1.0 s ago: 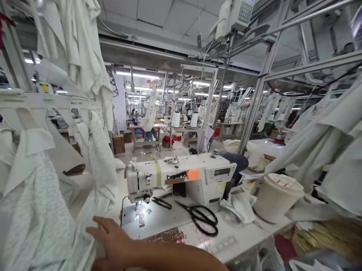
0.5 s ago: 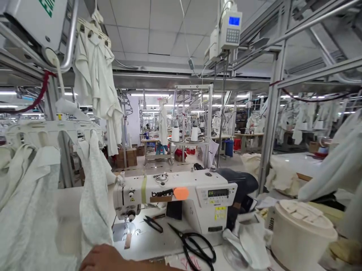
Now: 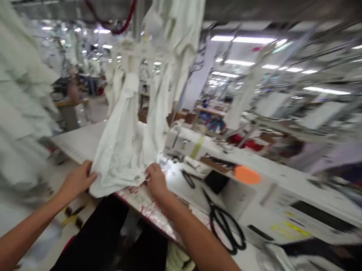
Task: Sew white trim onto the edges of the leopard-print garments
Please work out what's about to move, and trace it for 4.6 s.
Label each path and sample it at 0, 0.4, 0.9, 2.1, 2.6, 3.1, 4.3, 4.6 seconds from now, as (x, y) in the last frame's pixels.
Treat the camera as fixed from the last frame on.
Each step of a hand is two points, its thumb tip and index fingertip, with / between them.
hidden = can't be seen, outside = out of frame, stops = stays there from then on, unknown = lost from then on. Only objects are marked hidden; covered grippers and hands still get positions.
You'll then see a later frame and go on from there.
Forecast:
pale leopard-print garment: (126, 151) (129, 153) (124, 151) hidden (125, 163) (118, 155) stops
curved white trim piece: hidden (109, 92) (109, 92) (107, 92) (91, 99) (136, 152) (159, 196) (147, 190)
left hand: (95, 173)/(91, 169) (124, 172)/(129, 168) (112, 162)/(111, 162) (101, 80)/(97, 74) (84, 80)/(88, 87) (125, 106)/(129, 110) (165, 219)/(158, 227) unknown
right hand: (138, 177)/(141, 173) (144, 182)/(141, 184) (146, 178)/(141, 181) unknown

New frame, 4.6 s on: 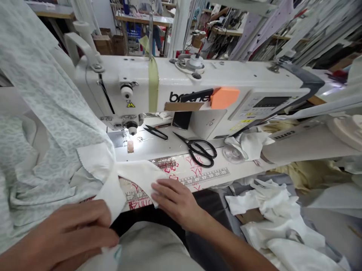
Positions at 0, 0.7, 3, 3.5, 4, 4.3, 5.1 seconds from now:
curved white trim piece: (122, 184) (153, 200) (168, 172) (166, 169) (161, 178) (156, 176) (156, 191)
right hand: (159, 201)/(152, 197) (166, 190)/(169, 201) (238, 148)/(240, 147) (235, 147)/(235, 148) (242, 150)/(237, 154) (213, 156)/(216, 159) (187, 163)/(192, 165)

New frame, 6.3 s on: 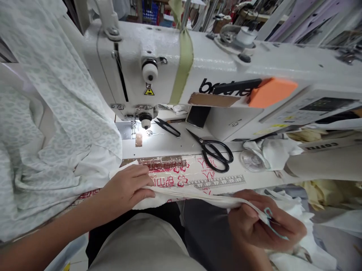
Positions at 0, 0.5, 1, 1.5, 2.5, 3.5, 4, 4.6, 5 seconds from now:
pale leopard-print garment: (57, 143) (57, 143) (57, 143) (57, 143) (57, 143) (22, 159) (7, 170) (52, 142) outside
curved white trim piece: (184, 196) (184, 192) (176, 189) (176, 193) (171, 184) (158, 187) stops
left hand: (155, 189)/(150, 191) (134, 193)/(141, 194) (119, 208)/(124, 214) (115, 200)/(116, 221) (127, 197)/(132, 184) outside/(1, 80) unknown
right hand: (234, 204)/(239, 209) (250, 199)/(252, 204) (243, 193)/(253, 196) (245, 192)/(258, 196) unknown

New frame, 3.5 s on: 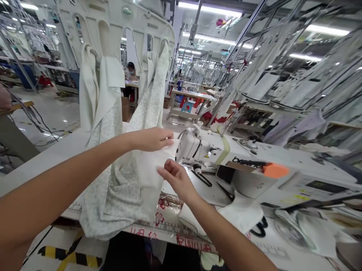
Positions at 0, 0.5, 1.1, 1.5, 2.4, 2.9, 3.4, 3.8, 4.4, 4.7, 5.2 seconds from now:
pale leopard-print garment: (127, 173) (131, 178) (137, 167) (129, 162) (130, 153) (123, 173) (132, 168) (127, 166) (130, 163) (138, 160) (130, 159)
left hand: (175, 142)/(169, 145) (169, 146)/(171, 148) (151, 214)/(150, 214) (169, 167)/(165, 174) (78, 188)/(88, 192) unknown
right hand: (159, 165)/(163, 171) (176, 149)/(179, 164) (192, 170)/(185, 185) (173, 179)/(164, 179) (163, 136)/(161, 140) (160, 179)/(162, 181) (150, 224)/(152, 227) (162, 205)/(160, 208) (144, 210)/(139, 215) (146, 214)/(142, 220) (150, 207)/(149, 214)

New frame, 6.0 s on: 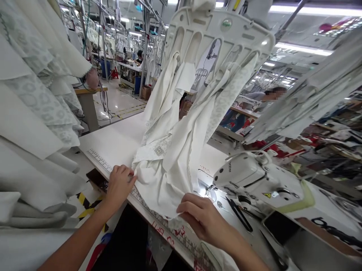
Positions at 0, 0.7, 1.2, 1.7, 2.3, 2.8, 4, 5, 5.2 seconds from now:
pale leopard-print garment: (173, 158) (183, 168) (185, 166) (190, 160) (181, 159) (187, 167) (187, 182) (183, 166) (182, 162)
left hand: (135, 175)/(133, 177) (192, 150)/(188, 149) (189, 169)/(189, 168) (189, 182)/(187, 177) (179, 166)/(174, 174) (172, 166)/(170, 162) (192, 188)/(198, 195) (205, 188)/(197, 183) (174, 185)/(176, 190)
right hand: (182, 211)/(178, 214) (190, 164)/(187, 164) (205, 163)/(208, 166) (221, 163)/(230, 169) (226, 159)/(236, 165) (229, 168)/(235, 176) (253, 209)/(255, 203) (189, 261)/(187, 269) (194, 257)/(192, 268)

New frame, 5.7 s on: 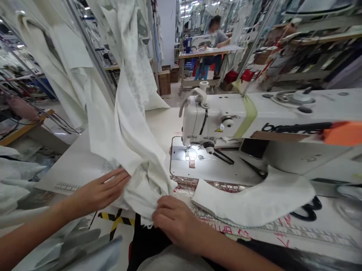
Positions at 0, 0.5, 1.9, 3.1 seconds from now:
pale leopard-print garment: (133, 151) (138, 147) outside (0, 150)
left hand: (118, 192)/(120, 195) (143, 169)/(147, 173) (21, 141)/(8, 153) (32, 162)/(45, 162)

